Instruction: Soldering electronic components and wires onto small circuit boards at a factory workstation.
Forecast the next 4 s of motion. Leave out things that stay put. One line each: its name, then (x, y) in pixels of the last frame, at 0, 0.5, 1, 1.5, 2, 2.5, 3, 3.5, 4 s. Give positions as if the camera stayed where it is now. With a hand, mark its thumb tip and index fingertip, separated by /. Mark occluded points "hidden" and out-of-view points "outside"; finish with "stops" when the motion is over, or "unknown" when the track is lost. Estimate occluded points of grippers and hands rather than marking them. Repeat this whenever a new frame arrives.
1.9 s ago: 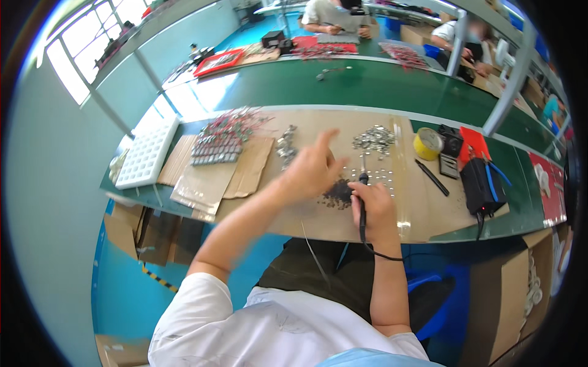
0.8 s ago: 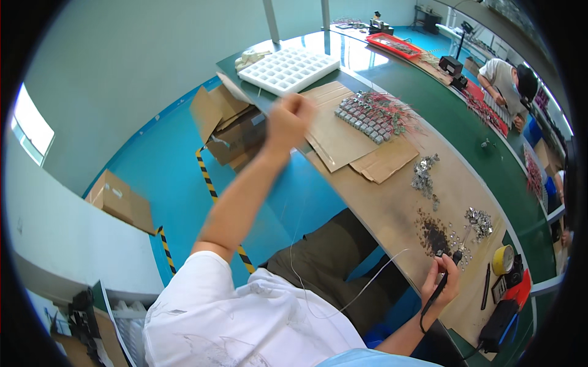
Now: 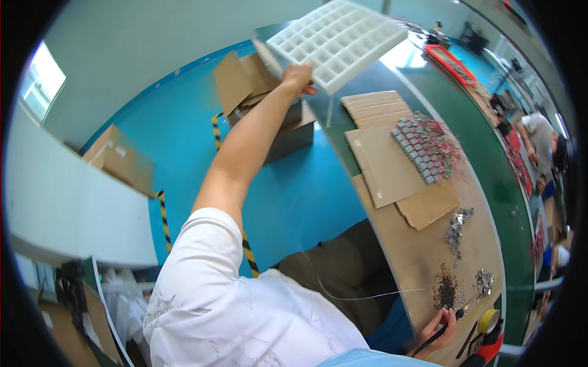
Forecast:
black soldering iron: (444, 328) (450, 313) hidden hidden hidden hidden (444, 296) (430, 317) (428, 316)
white foam grid tray: (336, 41) (208, 215) (158, 336) (141, 339) (141, 343) hidden hidden hidden hidden
left hand: (310, 65)/(312, 75) (202, 260)/(204, 259) (182, 355)/(187, 355) (158, 354)/(167, 352) (142, 345)/(146, 344) (137, 332)/(141, 331) (196, 268)/(198, 269) (418, 323)/(438, 309) (409, 283)/(411, 281)
right hand: (442, 314)/(450, 310) (440, 302)/(450, 294) (436, 294)/(442, 290) (434, 287)/(441, 284) (425, 248)/(431, 243) (405, 213)/(407, 207) (433, 298)/(440, 291) (427, 314)/(434, 312) (430, 310)/(436, 307)

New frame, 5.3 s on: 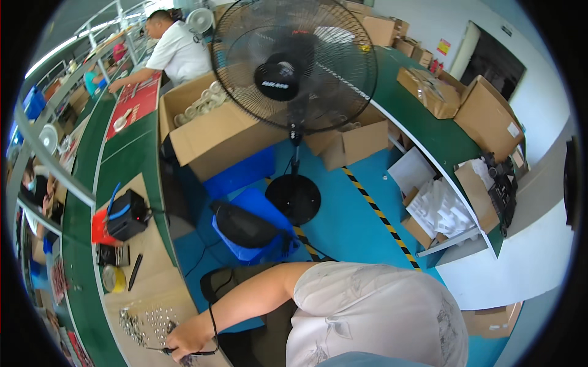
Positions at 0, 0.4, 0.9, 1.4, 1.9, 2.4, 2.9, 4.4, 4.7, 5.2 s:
black soldering iron: (180, 351) (181, 352) (183, 353) (184, 354) (185, 335) (181, 330) (180, 338) (171, 318) (183, 316) (185, 321)
component with red wires and circuit board: hidden hidden hidden hidden outside (204, 364) outside stops
left hand: (155, 351)/(154, 350) (148, 304)/(146, 303) (153, 278)/(150, 276) (152, 334)/(147, 333) outside outside (154, 362)/(146, 360) (183, 353)/(183, 356) (187, 355)/(188, 358) (190, 355)/(190, 358)
right hand: (185, 359)/(182, 357) (190, 365)/(178, 362) outside (192, 361)/(188, 357) (188, 338)/(178, 347) (182, 337)/(173, 343) (185, 342)/(176, 349) (173, 326)/(159, 321) (180, 320)/(175, 322) (183, 328)/(180, 329)

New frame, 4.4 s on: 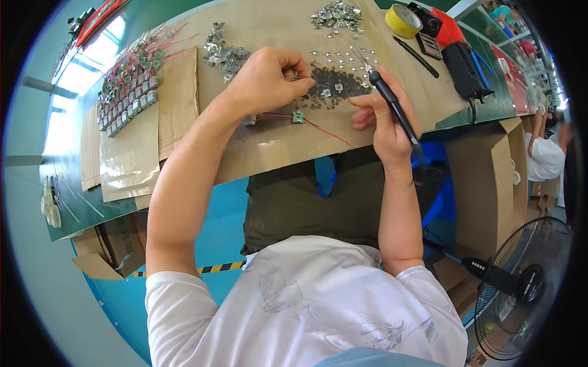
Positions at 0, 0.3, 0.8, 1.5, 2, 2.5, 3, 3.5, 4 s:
black soldering iron: (388, 97) (386, 116) (377, 115) (378, 114) (377, 118) (358, 123) (353, 121) (369, 116) (373, 106)
thin solder wire: (299, 80) (310, 91) (311, 93) (312, 91) (314, 95) hidden hidden hidden hidden
component with red wires and circuit board: (296, 117) (296, 117) (296, 117) (296, 117) (296, 117) (296, 117) (321, 108) (326, 106) (309, 107)
left hand: (308, 83)/(301, 81) (303, 89)/(296, 86) (302, 92)/(294, 89) (304, 91)/(298, 88) (307, 94)/(300, 91) (304, 70)/(298, 71) (306, 105)/(312, 101) (318, 107)/(318, 103) (309, 93)/(303, 87)
right hand: (375, 95)/(376, 71) (379, 108)/(375, 98) (364, 107)/(363, 101) (365, 105)/(363, 100) (365, 109)/(362, 103) (334, 120)/(339, 102) (327, 120)/(333, 96) (344, 112)/(351, 93) (353, 105)/(356, 80)

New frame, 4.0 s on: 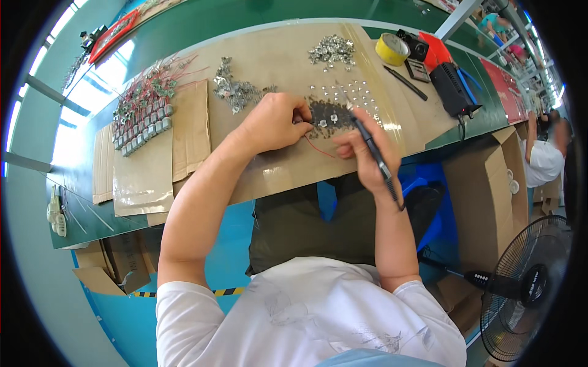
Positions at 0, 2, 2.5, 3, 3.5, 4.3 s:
black soldering iron: (366, 136) (377, 144) (392, 133) (370, 137) (364, 126) (362, 130)
component with red wires and circuit board: (309, 139) (317, 146) (315, 141) (328, 150) (318, 143) (317, 144)
left hand: (309, 126)/(304, 121) (309, 128)/(303, 124) (307, 125)/(301, 122) (318, 130)/(312, 130) (310, 126)/(304, 122) (308, 127)/(303, 122)
right hand: (348, 136)/(350, 114) (365, 136)/(362, 128) (376, 124)/(378, 111) (358, 132)/(355, 118) (350, 125)/(348, 109) (345, 130)/(344, 113)

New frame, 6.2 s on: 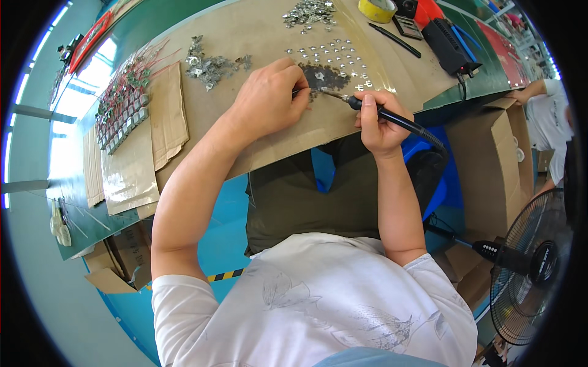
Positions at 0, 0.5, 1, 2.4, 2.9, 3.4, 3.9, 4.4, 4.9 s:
black soldering iron: (375, 110) (375, 112) (374, 111) (394, 105) (393, 102) (391, 105) (377, 114) stops
thin solder wire: hidden hidden hidden (264, 183) (252, 179) (251, 179) (251, 179) (253, 180) (255, 178)
component with red wires and circuit board: (303, 93) (306, 92) (305, 88) hidden hidden hidden (310, 90) (313, 89) (315, 90)
left hand: (304, 90)/(298, 86) (306, 91)/(300, 87) (307, 92)/(301, 88) (304, 82)/(311, 75) (305, 101)/(304, 99) (306, 95)/(302, 92) (303, 94)/(299, 91) (309, 91)/(304, 88) (310, 92)/(305, 89)
right hand: (364, 96)/(361, 98) (364, 97)/(360, 100) (363, 97)/(359, 98) (389, 93)/(378, 91) (388, 91)/(378, 88) (383, 92)/(376, 90) (368, 100)/(365, 101) stops

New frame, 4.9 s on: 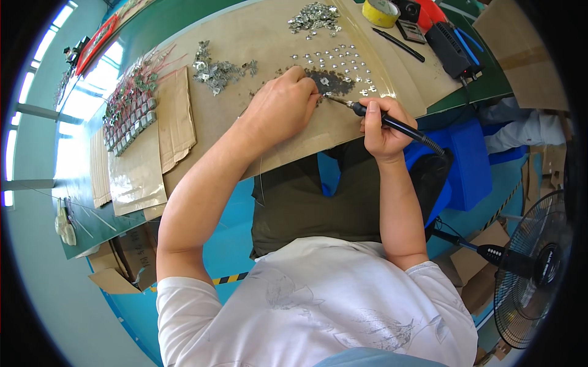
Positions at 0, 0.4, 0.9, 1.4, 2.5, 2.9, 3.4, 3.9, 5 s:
black soldering iron: (379, 117) (379, 118) (387, 109) (345, 76) (349, 79) (350, 82) (348, 79) (343, 86) (328, 85)
thin solder wire: (261, 182) (262, 182) (263, 180) (265, 182) hidden hidden (295, 187) hidden hidden
component with red wires and circuit board: (319, 95) (319, 96) (320, 96) (321, 96) (265, 92) outside outside stops
left hand: (315, 97)/(310, 94) (315, 98)/(311, 96) (315, 98)/(311, 95) (318, 100)/(313, 98) (249, 116)/(235, 116) (230, 7)/(222, 14) (199, 43)/(188, 26) (115, 149)/(112, 157) (119, 144)/(112, 139)
right hand: (368, 102)/(366, 106) (368, 102)/(365, 106) (378, 96)/(372, 95) (330, 79)/(322, 60) (332, 76)/(330, 59) (335, 74)/(334, 57) (332, 77)/(328, 61) (328, 87)/(322, 72) (322, 89)/(312, 76)

